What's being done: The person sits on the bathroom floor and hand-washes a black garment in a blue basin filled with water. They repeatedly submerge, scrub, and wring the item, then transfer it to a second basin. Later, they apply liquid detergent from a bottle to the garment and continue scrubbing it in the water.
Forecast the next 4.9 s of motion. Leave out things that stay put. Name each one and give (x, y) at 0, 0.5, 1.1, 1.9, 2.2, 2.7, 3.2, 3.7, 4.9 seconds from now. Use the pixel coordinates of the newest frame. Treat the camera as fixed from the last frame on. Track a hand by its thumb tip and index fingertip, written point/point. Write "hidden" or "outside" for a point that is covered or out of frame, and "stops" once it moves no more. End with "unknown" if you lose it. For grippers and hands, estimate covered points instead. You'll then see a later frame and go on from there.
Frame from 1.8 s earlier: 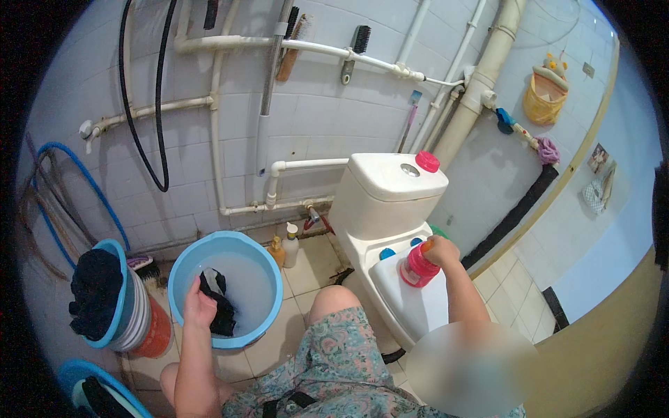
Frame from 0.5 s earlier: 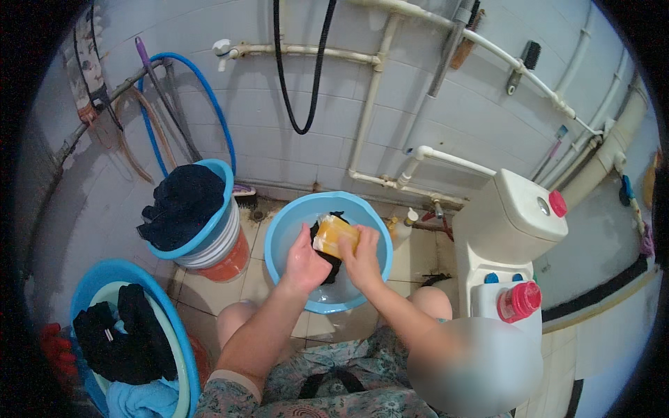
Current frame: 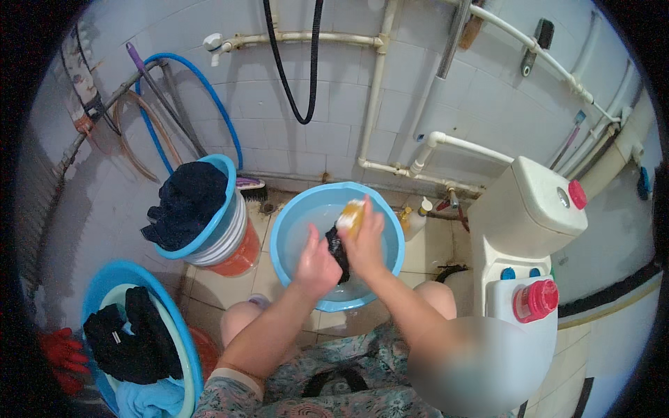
black garment: (337, 251) (348, 242) (342, 217) (327, 216) (310, 220) (317, 219) (308, 247) (351, 240) (346, 278)
yellow soap bar: (351, 218) (370, 234) (327, 247) (322, 255) (348, 283) (350, 280) (338, 314) (335, 266) (441, 223)
left hand: (312, 224)/(349, 222) (332, 248)/(353, 234) (325, 229)/(344, 221) (284, 214)/(330, 208) (267, 205)/(307, 188) (292, 205)/(310, 190) (312, 225)/(320, 214) (323, 236)/(348, 223) (357, 256)/(363, 257)
right hand: (335, 233)/(366, 200) (376, 209)/(378, 199) (312, 257)/(333, 211) (313, 260)/(321, 225) (347, 253)/(325, 253) (341, 256)/(319, 253) (323, 295)/(301, 291) (309, 284)/(306, 245) (449, 189)/(436, 182)

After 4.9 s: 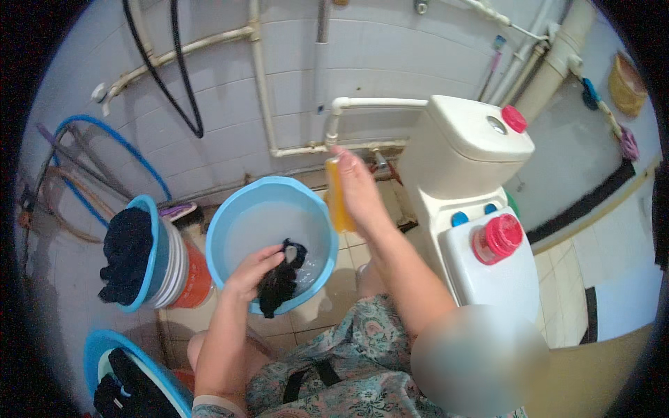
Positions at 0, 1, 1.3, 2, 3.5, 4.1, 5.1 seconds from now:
black garment: (280, 277) (280, 273) (281, 273) (275, 272) (286, 281) (262, 254) (275, 258)
yellow soap bar: (339, 195) (519, 224) (512, 226) hidden (519, 240) stops
left hand: (282, 252)/(291, 250) (273, 251)/(280, 242) (271, 249)/(279, 238) (265, 243)/(271, 235) (253, 238)/(271, 235) (236, 237)/(237, 233) (245, 228)/(260, 227)
right hand: (346, 154)/(337, 151) (527, 192)/(529, 189) (516, 207)/(519, 202) (498, 235)/(518, 212) (246, 249)/(261, 245) (251, 255)/(259, 249) (254, 238)/(259, 234)

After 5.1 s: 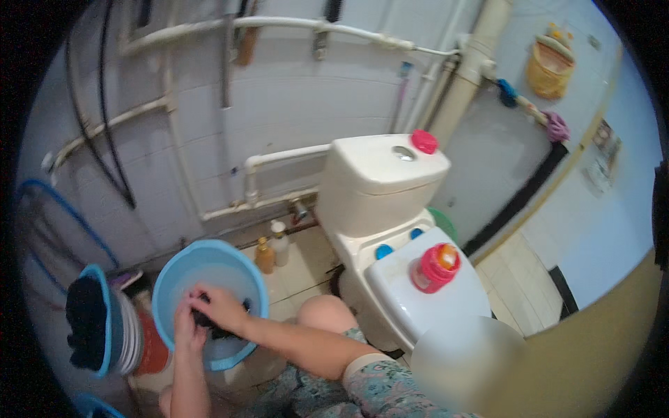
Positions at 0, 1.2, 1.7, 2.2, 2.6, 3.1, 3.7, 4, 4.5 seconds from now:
black garment: (214, 318) (186, 316) (199, 320) (193, 315) (184, 300) (197, 311) (201, 306) (204, 295) (211, 321)
left hand: (184, 292)/(196, 290) (125, 295)/(135, 292) (182, 288)/(203, 292) (188, 298)/(198, 293) (161, 286)/(171, 277) (176, 287)/(192, 291) (170, 294)/(181, 293) (173, 288)/(181, 282) (192, 297)/(205, 289)
right hand: (191, 302)/(196, 297) (214, 324)/(213, 316) (196, 345)/(182, 324) (196, 310)/(193, 297) (205, 289)/(198, 295) (191, 339)/(186, 329) (202, 289)/(203, 284) (208, 271)/(207, 273) (191, 311)/(197, 309)

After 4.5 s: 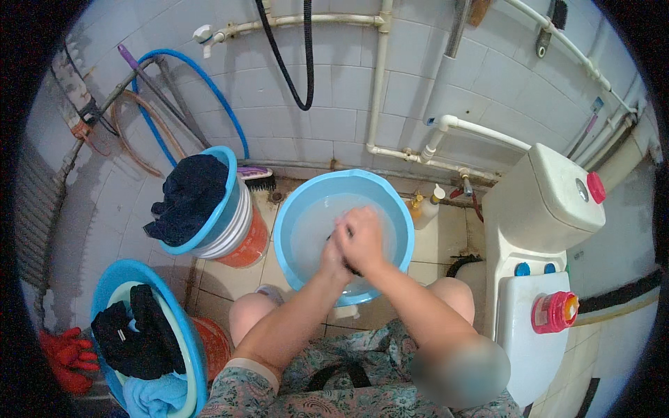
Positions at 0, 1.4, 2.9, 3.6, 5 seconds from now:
black garment: (345, 256) (353, 244) (346, 221) (330, 241) (344, 238)
left hand: (336, 223)/(354, 221) (329, 224)/(343, 224) (300, 205)/(319, 212) (331, 219)/(347, 223) (330, 216)/(341, 218)
right hand: (331, 238)/(338, 239) (330, 234)/(339, 229) (369, 210)/(365, 204) (341, 222)/(349, 228) (353, 217)/(358, 216)

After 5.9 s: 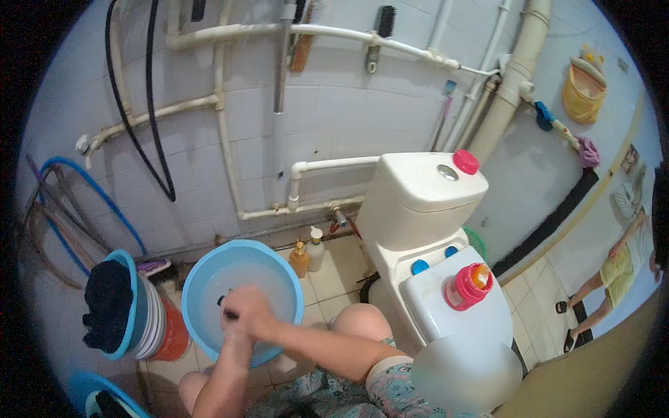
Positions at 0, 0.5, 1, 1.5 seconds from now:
black garment: (228, 308) (220, 306) (225, 309) (241, 304)
left hand: (221, 299)/(236, 292) (191, 288)/(204, 287) (224, 283)/(237, 285) (219, 289)/(231, 284)
right hand: (225, 316)/(233, 312) (230, 300)/(227, 293) (220, 326)/(232, 327) (242, 280)/(242, 275)

